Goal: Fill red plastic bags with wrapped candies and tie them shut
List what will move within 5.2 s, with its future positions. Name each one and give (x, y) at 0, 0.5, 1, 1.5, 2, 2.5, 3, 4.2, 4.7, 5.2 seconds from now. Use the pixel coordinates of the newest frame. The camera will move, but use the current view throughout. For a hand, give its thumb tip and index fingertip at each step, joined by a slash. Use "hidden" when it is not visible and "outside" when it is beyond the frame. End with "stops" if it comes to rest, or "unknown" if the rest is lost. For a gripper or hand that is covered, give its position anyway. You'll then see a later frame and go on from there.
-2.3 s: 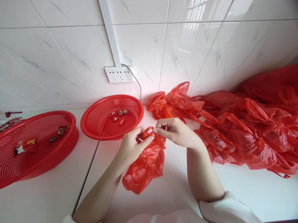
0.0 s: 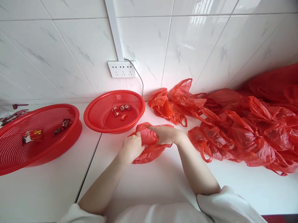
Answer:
small red colander basket: (115, 111) (115, 111) (115, 111) (114, 112) (116, 109) (124, 101) (135, 103) (136, 101) (132, 101) (127, 100)
red and gold wrapped candy: (116, 113) (116, 113) (116, 113) (116, 115) (116, 106) (135, 126) (141, 128) (149, 123) (146, 130) (145, 151)
small orange-red wrapped candy: (123, 117) (123, 117) (123, 117) (123, 118) (122, 113) (136, 132) (138, 134) (144, 132) (142, 131) (141, 129)
red and white wrapped candy: (115, 108) (115, 108) (115, 108) (114, 110) (114, 99) (133, 116) (142, 121) (146, 124) hidden hidden
dark red wrapped candy: (127, 107) (127, 107) (127, 107) (126, 108) (128, 100) (142, 117) (148, 122) hidden hidden (144, 120)
dark red wrapped candy: (122, 108) (122, 108) (122, 108) (121, 109) (123, 100) (138, 119) hidden (141, 122) (139, 121) (137, 121)
left hand: (143, 144)/(140, 135) (138, 147)/(139, 141) (143, 155)/(145, 136) (124, 127)/(134, 131) (128, 133)/(131, 130) (134, 138)/(137, 135) (138, 141)/(143, 138) (136, 142)/(137, 137) unknown
right hand: (158, 145)/(148, 135) (165, 138)/(162, 140) (158, 155)/(150, 134) (154, 145)/(150, 135) (145, 136)/(139, 134) (156, 124)/(153, 124) (149, 130)/(148, 127) (149, 120)/(146, 122) (145, 135)/(143, 133) (147, 132)/(144, 130)

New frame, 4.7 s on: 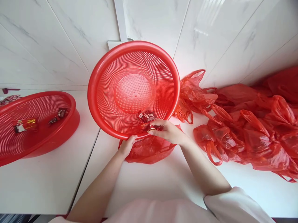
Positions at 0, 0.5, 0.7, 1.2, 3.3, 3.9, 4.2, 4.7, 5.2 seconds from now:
small red colander basket: (135, 92) (130, 91) (137, 91) (135, 90) (140, 86) (109, 83) (116, 83) (160, 90) (144, 89)
red and gold wrapped candy: (151, 128) (148, 150) stops
small orange-red wrapped candy: (145, 126) (144, 125) (144, 125) (147, 124) (138, 149) stops
red and white wrapped candy: hidden hidden hidden hidden (149, 121) (144, 142) hidden hidden hidden
dark red wrapped candy: hidden (149, 115) (153, 117) (151, 115) hidden (140, 111) (142, 113) (153, 119) (156, 118)
dark red wrapped candy: (142, 116) (140, 116) (144, 117) (143, 116) hidden (137, 114) (138, 115) (143, 118) (149, 121)
right hand: (150, 133)/(147, 130) (152, 128)/(147, 125) (148, 132)/(142, 126) (150, 125)/(147, 122) (151, 121)/(149, 117) (148, 142)/(143, 138) (153, 124)/(151, 124) (153, 123)/(149, 119) (157, 118)/(155, 116)

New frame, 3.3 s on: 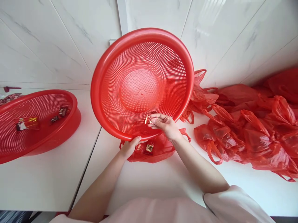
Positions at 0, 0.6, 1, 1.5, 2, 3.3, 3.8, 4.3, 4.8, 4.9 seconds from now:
small red colander basket: (142, 85) (111, 82) (118, 81) (162, 89) (146, 88) (123, 80) (157, 89) (142, 85) (115, 79) (115, 80)
red and white wrapped candy: (150, 120) (145, 140) hidden hidden hidden hidden hidden hidden hidden hidden
dark red wrapped candy: hidden (141, 109) (143, 112) (154, 118) (157, 117) (156, 136) stops
dark red wrapped candy: hidden (138, 113) (139, 114) (145, 117) (150, 120) (143, 113) (151, 124) (151, 122) (151, 131) (149, 134)
left hand: (141, 136)/(144, 128) (131, 129)/(131, 119) (134, 130)/(136, 121) (144, 141)/(144, 142) (139, 135)/(142, 130) (134, 131)/(137, 124) (141, 138)/(142, 133) (136, 134)/(139, 129) (127, 129)/(128, 125) (128, 129)/(129, 125)
right hand: (152, 120)/(151, 116) (149, 141)/(144, 136) (155, 123)/(152, 123) (154, 121)/(150, 118) (158, 117)/(156, 115) (162, 123)/(161, 125) (153, 128)/(150, 124) (154, 121)/(150, 122) (152, 125)/(148, 124) (150, 130)/(145, 128)

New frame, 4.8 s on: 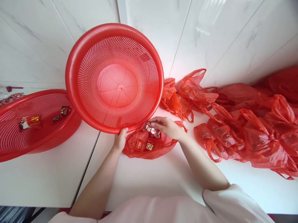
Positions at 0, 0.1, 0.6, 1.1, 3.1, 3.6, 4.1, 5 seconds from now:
small red colander basket: (115, 79) (115, 79) (118, 81) (130, 80) hidden hidden hidden (132, 102)
large red colander basket: (36, 124) (36, 124) (36, 124) (36, 124) hidden (23, 147) (18, 134) (18, 134)
dark red wrapped candy: (151, 129) (149, 133) (144, 140) stops
red, yellow and white candy packet: (30, 123) (30, 123) (30, 123) (30, 123) hidden hidden hidden (139, 95)
dark wrapped candy: (65, 111) (65, 111) (65, 111) (65, 111) hidden hidden hidden (146, 110)
small gold wrapped candy: (56, 118) (56, 118) (56, 118) (56, 118) hidden hidden hidden (119, 113)
left hand: (128, 127)/(128, 124) (128, 127)/(129, 124) (128, 126)/(130, 120) (114, 126)/(124, 121) unknown
right hand: (152, 124)/(148, 122) (150, 128)/(145, 127) (160, 118)/(153, 109) (159, 117)/(161, 111) (115, 169)/(111, 158) (85, 144)/(84, 135) (78, 143)/(71, 133) (178, 124)/(183, 131)

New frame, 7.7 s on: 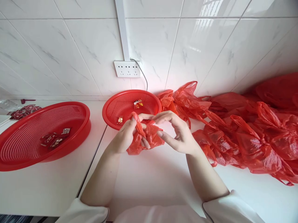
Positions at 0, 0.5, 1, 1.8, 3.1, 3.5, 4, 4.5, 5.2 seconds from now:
red plastic bag: (145, 136) (145, 146) (149, 139) (152, 155) (167, 136) (172, 142) (167, 147) outside outside
left hand: (136, 114)/(152, 114) (145, 128)/(155, 124) (144, 141)/(157, 123) (142, 123)/(151, 128) (124, 128)/(122, 140) (144, 136)/(144, 131) (134, 135)/(137, 130) unknown
right hand: (159, 137)/(156, 127) (151, 138)/(147, 114) (156, 136)/(152, 113) (158, 135)/(151, 130) unknown

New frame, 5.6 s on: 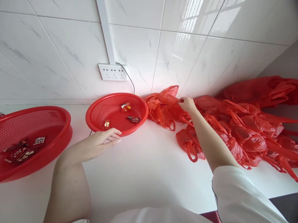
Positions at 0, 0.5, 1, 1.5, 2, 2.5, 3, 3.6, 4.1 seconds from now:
red plastic bag: (171, 102) (170, 89) (141, 123) (131, 131) (129, 136) (138, 156) (145, 158) (146, 164) (134, 164)
left hand: (119, 140)/(121, 137) (126, 138)/(128, 137) (128, 141)/(130, 139) (130, 130)/(136, 128) (98, 128)/(106, 124) outside (150, 169)/(136, 156) (128, 159)/(131, 158) (105, 160)/(107, 158)
right hand: (179, 103)/(179, 104) (196, 96)/(190, 100) (171, 110)/(168, 112) (166, 123)/(162, 115) (159, 146)/(167, 151) (157, 141)/(173, 146) (159, 144)/(151, 142) (161, 153)/(161, 145) (169, 149)/(166, 150)

